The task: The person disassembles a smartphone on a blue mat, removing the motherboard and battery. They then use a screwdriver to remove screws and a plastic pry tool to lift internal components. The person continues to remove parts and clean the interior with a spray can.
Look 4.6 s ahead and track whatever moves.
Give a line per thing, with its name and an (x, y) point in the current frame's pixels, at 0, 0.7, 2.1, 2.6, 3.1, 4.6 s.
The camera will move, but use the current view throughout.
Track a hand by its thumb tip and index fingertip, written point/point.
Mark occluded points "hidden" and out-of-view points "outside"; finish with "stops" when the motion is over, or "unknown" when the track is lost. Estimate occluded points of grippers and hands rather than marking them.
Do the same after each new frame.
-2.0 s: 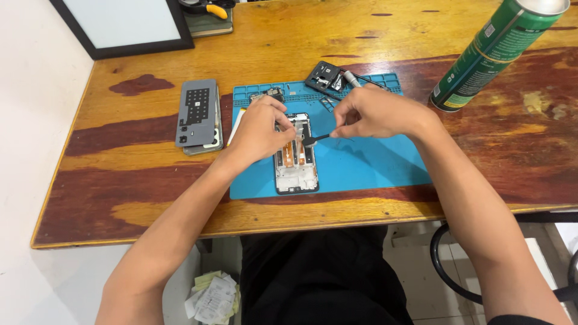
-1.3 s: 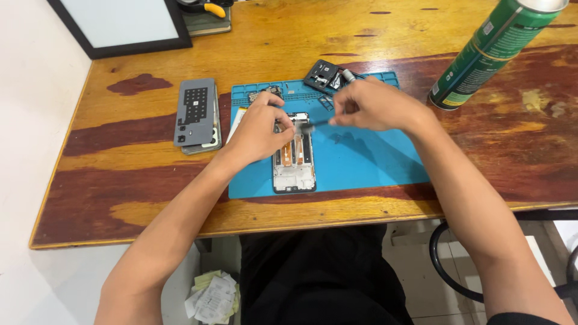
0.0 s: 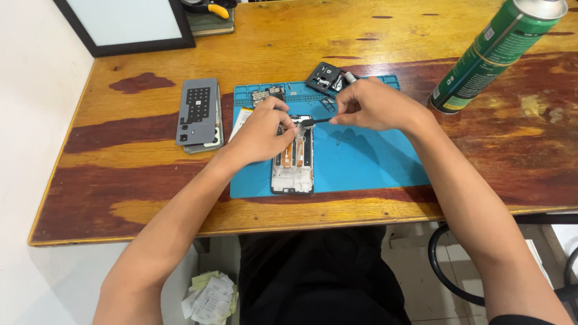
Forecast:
black cleaning brush: (322, 120) (343, 105) hidden (364, 115) stops
right hand: (333, 123)/(348, 122) (351, 113)/(353, 104) (323, 141)/(321, 138) (309, 130)/(308, 126) (309, 135)/(307, 132) (314, 134)/(310, 136)

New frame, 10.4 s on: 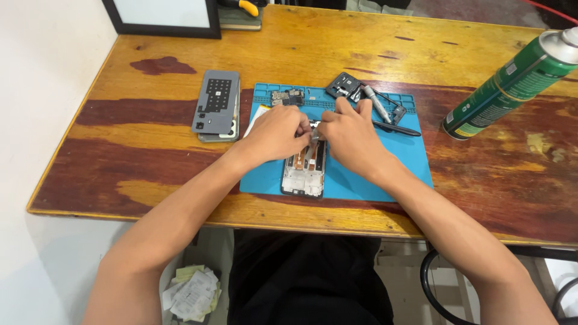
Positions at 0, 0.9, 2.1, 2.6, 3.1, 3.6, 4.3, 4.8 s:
right hand: (336, 137)/(328, 140) (330, 137)/(325, 138) (336, 134)/(318, 124) (331, 137)/(324, 133) (333, 135)/(324, 134) stops

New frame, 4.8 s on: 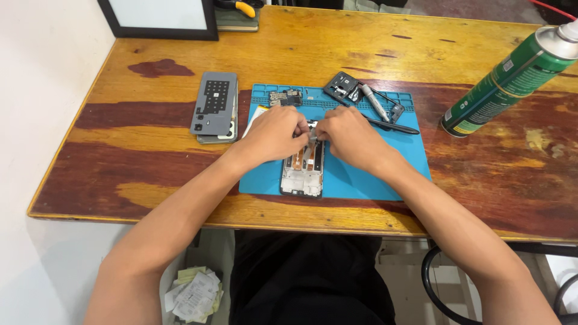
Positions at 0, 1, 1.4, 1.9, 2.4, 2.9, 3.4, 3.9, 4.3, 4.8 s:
right hand: (329, 136)/(323, 136) (335, 130)/(325, 130) (337, 138)/(326, 136) (334, 136)/(324, 138) (335, 134)/(326, 129) (333, 127)/(330, 120) (335, 129)/(328, 125) (329, 132)/(324, 126) (325, 128)/(321, 125) (327, 132)/(321, 131)

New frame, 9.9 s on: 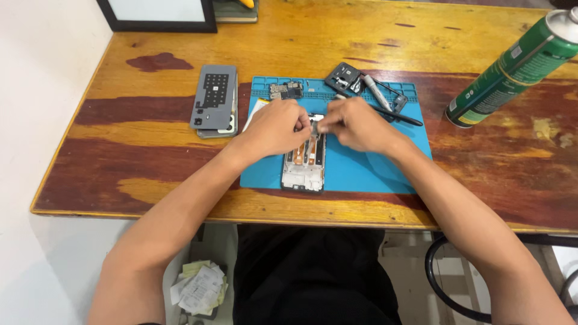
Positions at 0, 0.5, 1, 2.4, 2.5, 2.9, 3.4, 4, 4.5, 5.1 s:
left hand: (309, 130)/(302, 133) (308, 130)/(302, 133) (308, 130)/(302, 131) (308, 131)/(302, 131) (307, 130)/(302, 132) (308, 131)/(302, 132) (308, 131)/(301, 131) (309, 131)/(302, 132) (307, 130)/(303, 131) (322, 123)/(306, 128)
right hand: (327, 131)/(317, 129) (328, 130)/(317, 128) (327, 128)/(318, 126) (339, 122)/(324, 123) (337, 124)/(326, 125) (334, 127)/(322, 125) (336, 126)/(325, 126) (336, 126)/(323, 127) (335, 121)/(325, 120) (357, 120)/(361, 114)

